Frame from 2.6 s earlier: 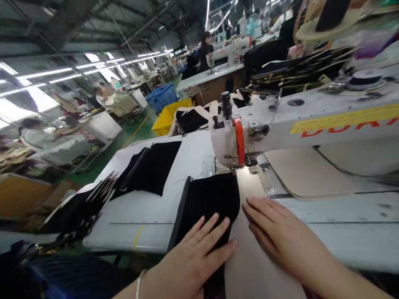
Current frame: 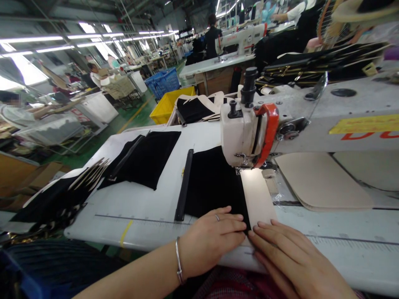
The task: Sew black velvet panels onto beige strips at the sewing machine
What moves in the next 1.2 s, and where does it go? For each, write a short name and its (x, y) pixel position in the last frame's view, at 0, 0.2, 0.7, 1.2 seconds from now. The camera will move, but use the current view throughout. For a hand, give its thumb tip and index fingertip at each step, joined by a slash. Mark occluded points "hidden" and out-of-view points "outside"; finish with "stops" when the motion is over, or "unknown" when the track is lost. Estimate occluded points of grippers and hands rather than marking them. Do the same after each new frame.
black velvet zipper panel: (211, 186) (211, 177) (209, 159) (207, 147)
beige rounded panel: (258, 203) (256, 193) (253, 180) (251, 173)
left hand: (238, 243)/(247, 242) (235, 227)/(245, 225) (231, 198)/(240, 198) (230, 178)/(236, 180)
right hand: (268, 259)/(249, 238) (260, 246)/(247, 225) (250, 219)/(242, 202) (244, 199)/(239, 183)

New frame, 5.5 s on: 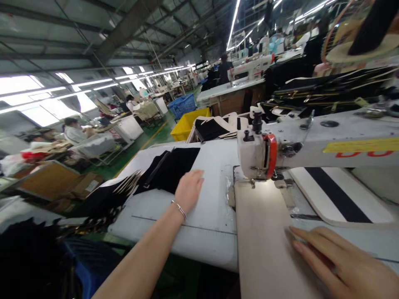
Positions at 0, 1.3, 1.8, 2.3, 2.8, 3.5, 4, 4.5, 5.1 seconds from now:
black velvet zipper panel: (175, 169) (225, 255) (238, 255) (238, 249) (237, 249) (236, 237) (237, 236) (232, 209) (228, 185)
beige rounded panel: hidden (282, 258) (294, 259) (291, 257) (291, 259) (283, 249) (280, 235) (277, 221) (272, 200)
left hand: (206, 184)/(207, 177) (235, 188)/(231, 187) (248, 189)/(248, 189) (253, 197)/(255, 194) (253, 200)/(257, 197) outside (262, 249)/(271, 231) (266, 271)/(273, 258) (254, 229)/(262, 229)

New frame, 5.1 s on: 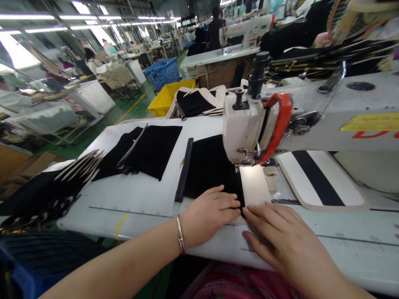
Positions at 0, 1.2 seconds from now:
black velvet zipper panel: (209, 170) (206, 140)
beige rounded panel: (256, 187) (252, 171)
left hand: (233, 218)/(242, 217) (229, 170)/(235, 172)
right hand: (251, 232)/(243, 212) (241, 196)/(239, 176)

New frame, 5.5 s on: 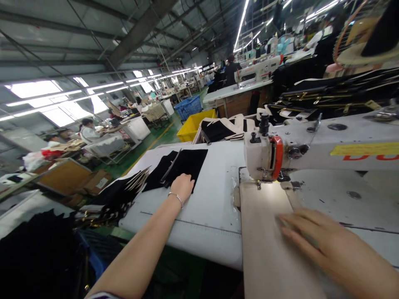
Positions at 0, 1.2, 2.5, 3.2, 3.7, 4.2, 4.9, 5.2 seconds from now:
black velvet zipper panel: (185, 168) (230, 251) (241, 252) (238, 235) (241, 240) (238, 220) (234, 186) (233, 175)
beige rounded panel with striped side: hidden (289, 259) (295, 260) (289, 250) (287, 242) (286, 234) (278, 204) (276, 195)
left hand: (194, 180)/(193, 176) (242, 191)/(248, 192) (255, 203)/(262, 196) outside/(279, 296) (267, 280)/(279, 254) (264, 243)/(273, 229) (260, 233)/(269, 231) (256, 212)/(265, 210)

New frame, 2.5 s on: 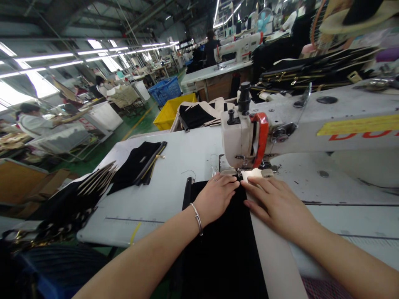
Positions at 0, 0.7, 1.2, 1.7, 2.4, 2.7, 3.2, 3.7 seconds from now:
black velvet zipper panel: (221, 245) (218, 229) (220, 236) (218, 213) (214, 176) (213, 165) (209, 152) (207, 152)
beige rounded panel with striped side: (273, 245) (268, 237) (266, 229) (265, 221) (258, 191) (255, 182) (254, 176) (253, 175)
left hand: (235, 192)/(242, 184) outside/(258, 287) (246, 274)/(258, 244) (244, 234)/(253, 218) (240, 224)/(249, 219) (236, 201)/(245, 198) (233, 180)/(240, 180) (233, 178)/(240, 178)
right hand: (248, 202)/(243, 184) outside/(265, 280) unknown

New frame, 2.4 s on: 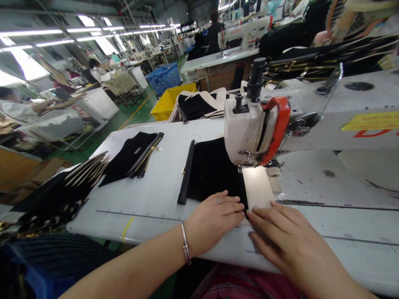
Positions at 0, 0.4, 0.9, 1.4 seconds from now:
black velvet zipper panel: (212, 172) (211, 159) (207, 146) (206, 146)
beige rounded panel with striped side: (258, 189) (256, 179) (255, 173) (254, 172)
left hand: (238, 223)/(247, 218) (235, 199)/(244, 196) (232, 177)/(240, 177) (232, 174)/(240, 175)
right hand: (256, 235)/(248, 217) (253, 213)/(246, 197) (248, 191)/(244, 177) (247, 189)/(244, 177)

